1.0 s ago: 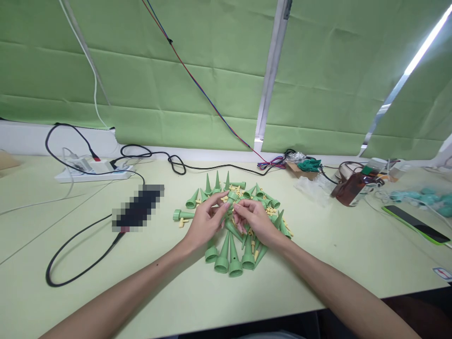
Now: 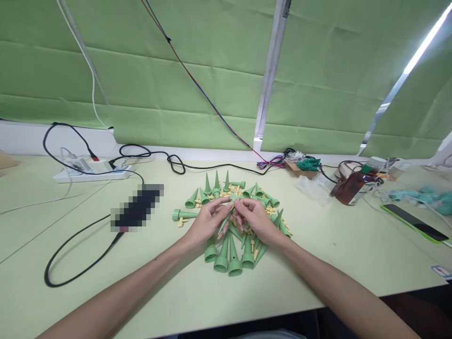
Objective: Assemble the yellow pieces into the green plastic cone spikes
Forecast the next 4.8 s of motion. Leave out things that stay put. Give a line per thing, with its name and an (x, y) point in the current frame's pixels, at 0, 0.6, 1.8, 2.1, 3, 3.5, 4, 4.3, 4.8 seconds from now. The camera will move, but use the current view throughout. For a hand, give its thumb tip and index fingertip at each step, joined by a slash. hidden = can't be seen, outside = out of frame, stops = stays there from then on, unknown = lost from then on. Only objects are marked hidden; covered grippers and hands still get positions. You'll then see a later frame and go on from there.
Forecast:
green plastic cone spike: (228, 216) (229, 215) (227, 217) (228, 217) (226, 215) (230, 208) stops
left hand: (235, 205)/(236, 201) (235, 206)/(235, 203) (234, 206)/(236, 204) (234, 207)/(235, 207) (231, 202)/(235, 209) (237, 210)/(234, 199) (235, 208)/(231, 193) stops
right hand: (234, 200)/(237, 217) (233, 201)/(238, 217) (234, 201)/(238, 218) (233, 202)/(239, 219) (233, 202)/(237, 219) (234, 201)/(235, 217) (235, 201)/(239, 193) (233, 203)/(233, 201) (233, 204)/(234, 204)

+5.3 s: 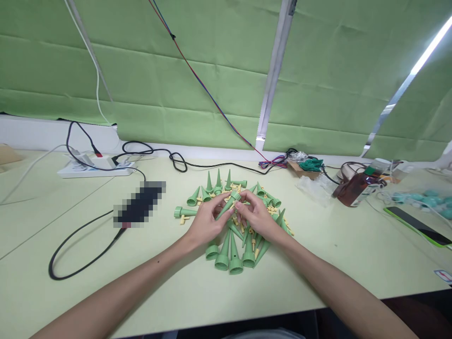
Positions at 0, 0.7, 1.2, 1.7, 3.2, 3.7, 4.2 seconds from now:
left hand: (235, 209)/(234, 194) (239, 214)/(236, 193) (226, 199)/(235, 190) (237, 209)/(235, 191) (233, 213)/(235, 204) (224, 205)/(226, 199) (226, 207)/(226, 203)
right hand: (234, 202)/(238, 202) (236, 198)/(239, 203) (243, 191)/(241, 204) (239, 196)/(234, 199) (247, 202)/(241, 202) (237, 210)/(237, 210) (238, 204)/(235, 201)

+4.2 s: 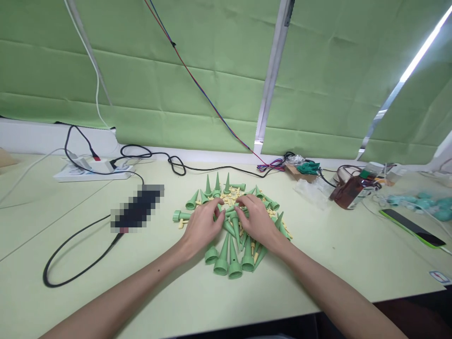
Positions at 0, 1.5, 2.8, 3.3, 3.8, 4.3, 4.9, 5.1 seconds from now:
small yellow plastic valve: hidden (223, 198) (234, 205) (244, 199) stops
left hand: (225, 210)/(226, 206) (233, 224)/(223, 235) (230, 212)/(234, 214) (236, 221)/(238, 210) (235, 223)/(240, 214) (232, 219)/(236, 213) (230, 212)/(230, 206) (233, 208)/(228, 205)
right hand: (238, 208)/(234, 205) (225, 201)/(223, 203) (237, 207)/(233, 206) (244, 201)/(241, 201) stops

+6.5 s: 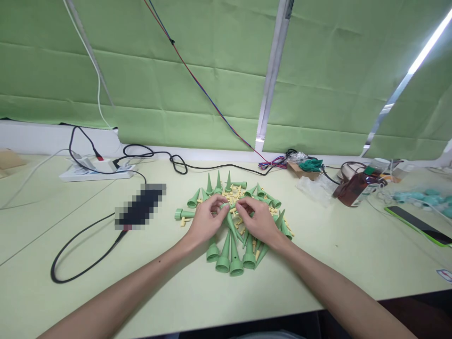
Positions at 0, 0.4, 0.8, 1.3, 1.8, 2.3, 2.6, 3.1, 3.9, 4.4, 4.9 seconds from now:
left hand: (231, 205)/(229, 205) (230, 205)/(229, 204) (232, 208)/(231, 203) (235, 216)/(231, 201) stops
right hand: (238, 205)/(235, 210) (236, 209)/(232, 211) (236, 209)/(233, 211) (236, 209)/(233, 212) (237, 207)/(233, 210) (237, 207)/(233, 209) (237, 208)/(233, 209) (236, 207)/(235, 213) (236, 206)/(241, 217) (236, 209)/(236, 212) (237, 209)/(235, 211)

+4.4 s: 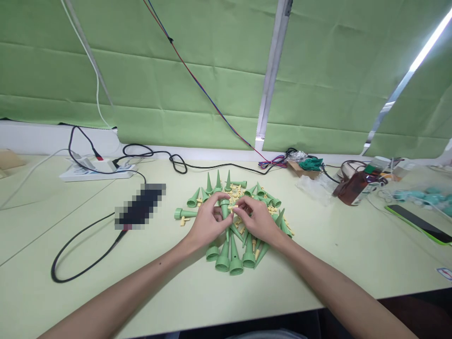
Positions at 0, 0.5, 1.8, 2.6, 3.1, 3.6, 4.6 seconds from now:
right hand: (235, 208)/(235, 211) (237, 208)/(234, 210) (237, 205)/(245, 217) (238, 202)/(246, 221) (236, 206)/(234, 206) (238, 202)/(245, 219) (237, 204)/(247, 219)

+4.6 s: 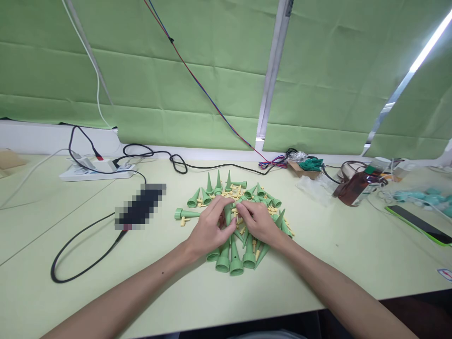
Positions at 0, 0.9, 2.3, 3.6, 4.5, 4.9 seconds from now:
right hand: (238, 205)/(247, 219) (237, 207)/(238, 216) (238, 207)/(238, 213) (238, 206)/(248, 218) stops

